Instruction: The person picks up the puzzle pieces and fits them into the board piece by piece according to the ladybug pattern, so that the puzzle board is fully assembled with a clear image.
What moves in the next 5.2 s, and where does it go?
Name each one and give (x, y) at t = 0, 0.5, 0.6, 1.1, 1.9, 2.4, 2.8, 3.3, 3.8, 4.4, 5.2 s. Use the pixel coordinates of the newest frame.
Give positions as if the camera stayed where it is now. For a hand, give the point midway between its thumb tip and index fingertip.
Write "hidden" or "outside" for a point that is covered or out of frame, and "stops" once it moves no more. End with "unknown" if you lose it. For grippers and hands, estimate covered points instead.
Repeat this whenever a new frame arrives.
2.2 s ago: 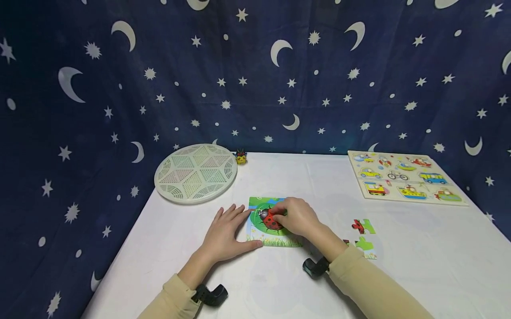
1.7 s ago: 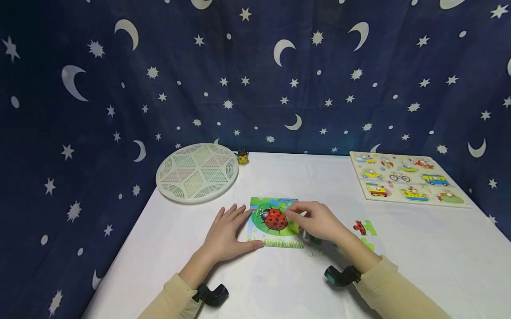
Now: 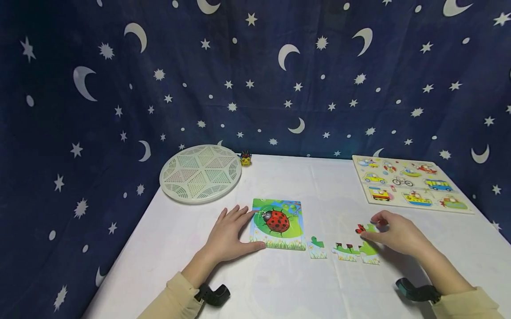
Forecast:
red and green puzzle piece: (366, 229) (367, 229) (367, 229) (365, 228) (334, 215) (314, 215) (303, 220) (293, 221) stops
right hand: (371, 230) (371, 232) (371, 232) (370, 225) (342, 214) (322, 215) (311, 219) (301, 219) stops

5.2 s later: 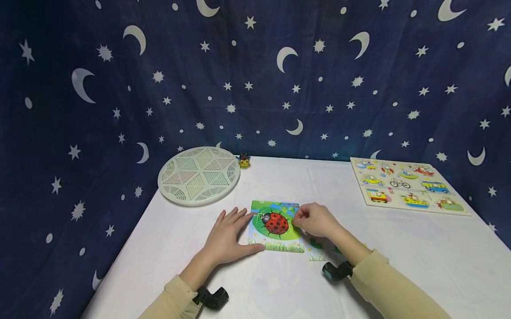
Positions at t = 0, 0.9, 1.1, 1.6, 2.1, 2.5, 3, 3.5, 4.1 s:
dark green and pale blue corner puzzle piece: (315, 251) (315, 250) (316, 249) (315, 249) (314, 248) (311, 247) (300, 240) (279, 232) (266, 235)
right hand: (298, 224) (316, 250) (317, 251) (316, 252) (316, 247) (312, 246) (302, 236) (284, 231) (272, 234)

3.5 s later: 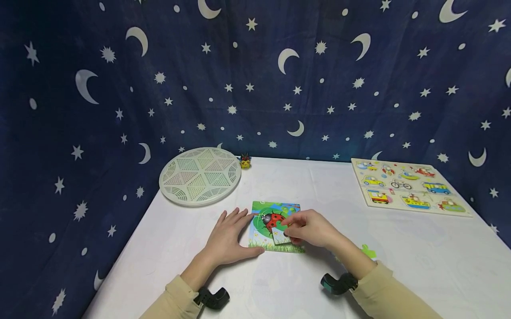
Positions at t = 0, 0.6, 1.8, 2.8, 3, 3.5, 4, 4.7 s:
dark green and pale blue corner puzzle piece: (280, 233) (267, 236) (258, 239) stops
right hand: (285, 232) (273, 234) (265, 235) (269, 237) (279, 237) (316, 240) (337, 242) (350, 257)

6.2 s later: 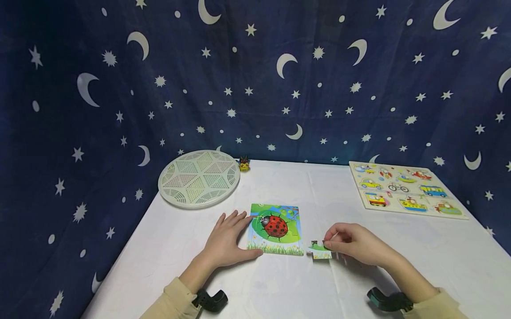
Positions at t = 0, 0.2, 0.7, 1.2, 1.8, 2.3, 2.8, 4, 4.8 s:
puzzle piece with ladybug legs and grass: (320, 250) (315, 250) (304, 239) (288, 243) (277, 240) (274, 243) stops
right hand: (328, 246) (322, 244) (311, 234) (295, 237) (285, 234) (282, 237) (282, 240) (272, 246) (281, 241)

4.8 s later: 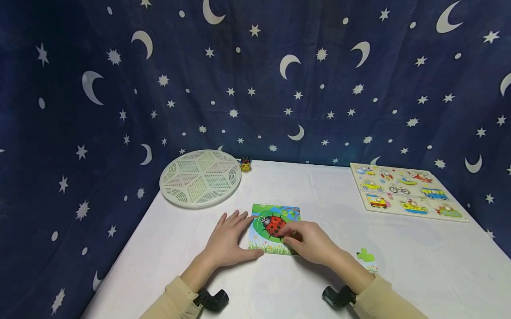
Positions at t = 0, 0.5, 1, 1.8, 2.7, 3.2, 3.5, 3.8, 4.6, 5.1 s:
light green corner puzzle piece: (367, 259) (367, 259) (367, 259) (367, 259) (368, 258) (366, 251) (355, 247) (340, 240) (310, 238) (300, 241)
right hand: (283, 241) (298, 241) (314, 239) (356, 252) (367, 262) (364, 253) (355, 250) (340, 243) (315, 237) (306, 237)

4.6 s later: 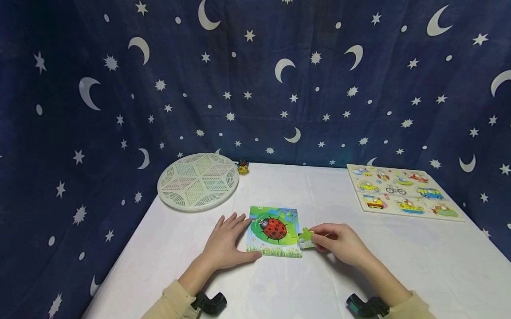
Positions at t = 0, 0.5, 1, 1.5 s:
light green corner puzzle piece: (307, 239) (297, 242) (293, 244) hidden
right hand: (312, 238) (303, 238) (299, 242) unknown

